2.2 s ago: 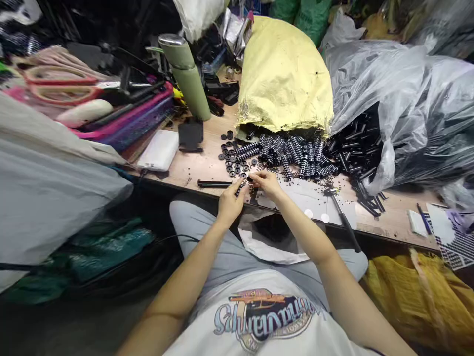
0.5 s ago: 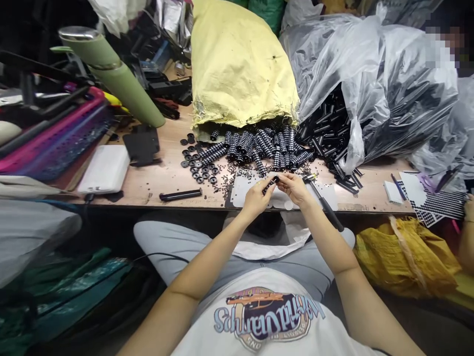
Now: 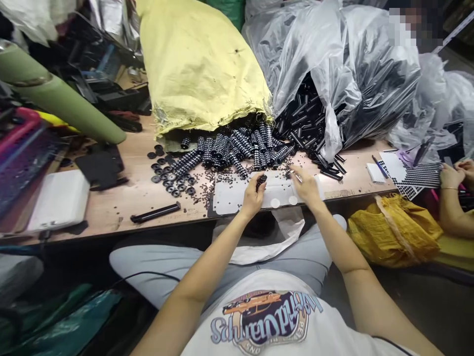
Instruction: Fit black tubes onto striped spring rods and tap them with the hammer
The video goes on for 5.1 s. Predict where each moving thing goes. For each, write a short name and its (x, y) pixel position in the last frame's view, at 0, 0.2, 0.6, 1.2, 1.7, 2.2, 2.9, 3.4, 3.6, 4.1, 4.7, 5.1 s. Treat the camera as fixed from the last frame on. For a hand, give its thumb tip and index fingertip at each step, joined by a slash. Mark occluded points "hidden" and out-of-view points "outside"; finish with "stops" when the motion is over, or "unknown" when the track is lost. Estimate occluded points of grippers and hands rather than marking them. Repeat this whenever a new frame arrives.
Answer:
small hammer: (299, 182) (299, 182) (299, 182) (299, 182) (299, 182) (299, 182) (289, 184) (283, 184) (302, 181) (310, 190) stops
striped spring rod: (260, 182) (259, 182) (258, 182) (256, 196) (261, 198) (266, 190) (257, 194) (271, 196) hidden hidden hidden hidden
black tube: hidden hidden (271, 181) (262, 193) (265, 195) (270, 186) (259, 191) (275, 194) hidden hidden hidden hidden
striped spring rod: hidden hidden hidden hidden hidden hidden hidden hidden hidden (251, 165) (253, 181) (261, 189)
black tube: hidden hidden hidden hidden hidden hidden hidden hidden hidden (294, 158) (268, 171) (283, 183)
right hand: (294, 176)/(290, 170) (334, 176)/(329, 172) (273, 181)/(272, 177) (262, 211)/(258, 172) (260, 214)/(260, 172) (273, 200)/(277, 177) (291, 195)/(289, 199) (288, 192)/(290, 197) (312, 177)/(312, 179) (296, 152)/(296, 153) (261, 192)/(268, 151) (273, 200)/(285, 166)

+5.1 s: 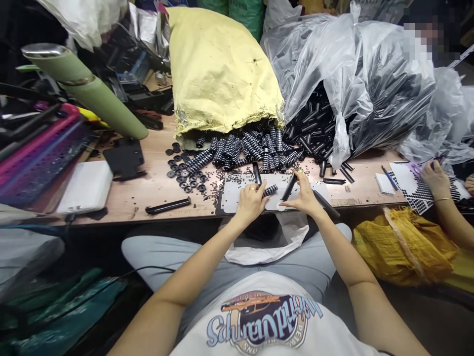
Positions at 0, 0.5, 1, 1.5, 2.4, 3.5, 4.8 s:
small hammer: (318, 197) (318, 197) (318, 197) (318, 197) (299, 196) (317, 194) (317, 194)
striped spring rod: (268, 191) (265, 178) (267, 197) (268, 199) (270, 190) hidden hidden
black tube: (290, 187) (290, 194) (273, 195) (272, 195) (276, 188) hidden hidden
black tube: (257, 173) (257, 173) (257, 173) (257, 173) (257, 173) (273, 184) (280, 190)
left hand: (267, 194)/(266, 183) (271, 175)/(273, 174) (269, 177)/(274, 183) (272, 179)/(275, 187) (271, 193)/(278, 188) (271, 189)/(270, 196) (257, 172)/(250, 158)
right hand: (279, 203)/(293, 170) (281, 210)/(294, 177) (265, 223)/(273, 176) (263, 216)/(273, 178) (305, 201)/(304, 207) (276, 204)/(287, 176) (275, 200)/(283, 177)

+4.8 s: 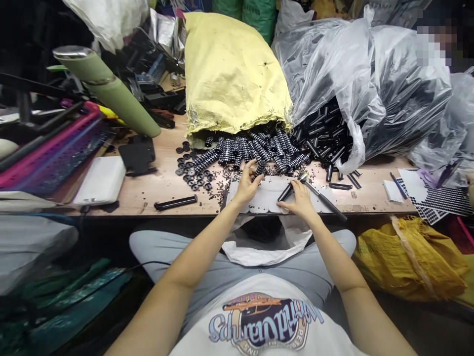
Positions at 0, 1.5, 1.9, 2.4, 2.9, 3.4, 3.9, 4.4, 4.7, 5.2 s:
small hammer: (323, 199) (323, 199) (323, 199) (323, 199) (323, 199) (323, 199) (314, 191) (276, 202) (298, 192) (313, 206)
black tube: (285, 193) (280, 182) (279, 187) (275, 191) (273, 194) (281, 191) (281, 191) (271, 197) (287, 204) hidden
striped spring rod: (258, 169) (240, 184) (256, 186) (266, 187) (269, 198) (278, 194) (276, 192) (268, 198) (284, 206) hidden
left hand: (263, 174)/(257, 160) (244, 183)/(246, 176) (261, 185)/(260, 177) (278, 186)/(273, 184) (276, 178)/(278, 181) (283, 194)/(283, 183) (274, 195)/(282, 191) (286, 207)/(287, 190) (285, 201)/(288, 197) (252, 171)/(253, 171)
right hand: (279, 202)/(289, 180) (247, 180)/(240, 177) (272, 194)/(268, 188) (268, 205)/(275, 173) (263, 218)/(274, 175) (270, 206)/(283, 181) (315, 201)/(312, 207) (283, 209)/(285, 215) (302, 201)/(304, 207) (343, 188)/(338, 184)

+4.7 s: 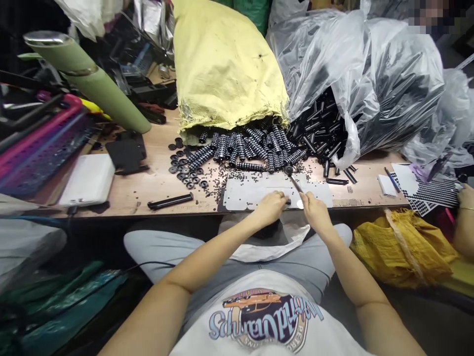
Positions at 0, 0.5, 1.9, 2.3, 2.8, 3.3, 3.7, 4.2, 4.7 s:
small hammer: (297, 187) (312, 200) (312, 200) (312, 200) (312, 200) (305, 189) (298, 185) (297, 187) (315, 198)
black tube: (337, 182) (337, 180) (269, 191) (269, 191) (274, 191) (276, 187) (267, 192) (282, 204) hidden
striped spring rod: hidden hidden (261, 190) (264, 193) (270, 192) (271, 189) (264, 194) (280, 205) hidden
left hand: (283, 196)/(286, 192) (249, 166)/(251, 166) (263, 172)/(271, 173) (269, 175)/(271, 180) (275, 184)/(277, 178) (267, 193)/(275, 186) (281, 201)/(280, 185) (278, 194)/(281, 187) (262, 149)/(257, 144)
right hand: (301, 196)/(303, 201) (341, 183)/(336, 179) (257, 212)/(271, 169) (259, 212)/(268, 170) (262, 205)/(272, 174) (309, 195)/(309, 199) (296, 196)/(294, 204) (300, 194)/(303, 199) (327, 175)/(326, 172)

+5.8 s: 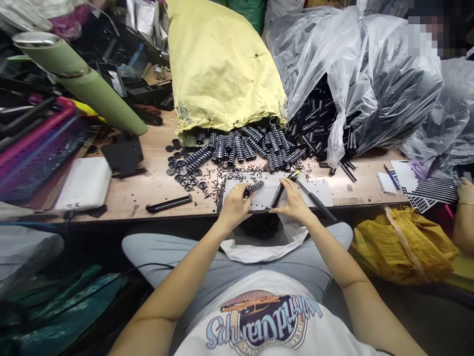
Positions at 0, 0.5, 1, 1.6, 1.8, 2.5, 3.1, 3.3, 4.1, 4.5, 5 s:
small hammer: (314, 199) (314, 199) (314, 199) (314, 199) (314, 199) (309, 194) (296, 204) (297, 193) (310, 185) (313, 195) (313, 195)
striped spring rod: (254, 188) (258, 187) (261, 191) (266, 196) (267, 195) (273, 192) (271, 195) (267, 195) hidden hidden hidden
black tube: (169, 204) (169, 204) (169, 204) (169, 204) (169, 204) (169, 204) (169, 204) (169, 204) (166, 203) (215, 189) (265, 193)
left hand: (254, 193)/(254, 185) (261, 169)/(267, 169) unknown
right hand: (270, 211)/(278, 179) (269, 217)/(280, 176) (261, 219)/(271, 171) (262, 220)/(271, 173) (261, 215)/(271, 174) (310, 197)/(316, 196) (305, 210)/(305, 217) (302, 206)/(298, 211) (313, 188)/(316, 191) (249, 207)/(253, 178) (259, 204)/(268, 177)

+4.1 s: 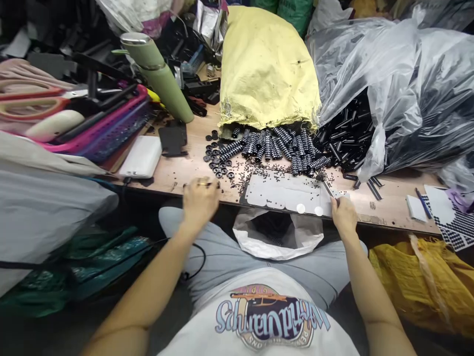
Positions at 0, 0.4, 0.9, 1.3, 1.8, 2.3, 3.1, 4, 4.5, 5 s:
small hammer: (330, 194) (334, 205) (334, 205) (334, 205) (334, 205) (334, 205) (334, 205) (299, 200) (331, 198) (333, 206)
black tube: (201, 185) (244, 181) (286, 193) (287, 195) (294, 195) (288, 193) (296, 192) (286, 195) (290, 210) hidden
striped spring rod: hidden hidden (244, 144) (264, 174) (276, 180) (281, 194) (291, 193) (283, 195) (288, 210) hidden
left hand: (222, 190)/(226, 185) (247, 180)/(245, 187) (252, 150)/(248, 144) (269, 174)/(267, 171) (281, 165)/(284, 169) (291, 171)/(291, 180) (295, 196)/(300, 182) (302, 208)/(304, 191) (286, 159)/(283, 155) unknown
right hand: (333, 197)/(335, 202) (271, 203)/(279, 177) (277, 203)/(290, 178) (278, 203)/(291, 182) (280, 210)/(300, 177) (277, 211)/(291, 175) (285, 204)/(298, 179) (303, 210)/(301, 214) (333, 202)/(335, 206) (334, 185)/(334, 184)

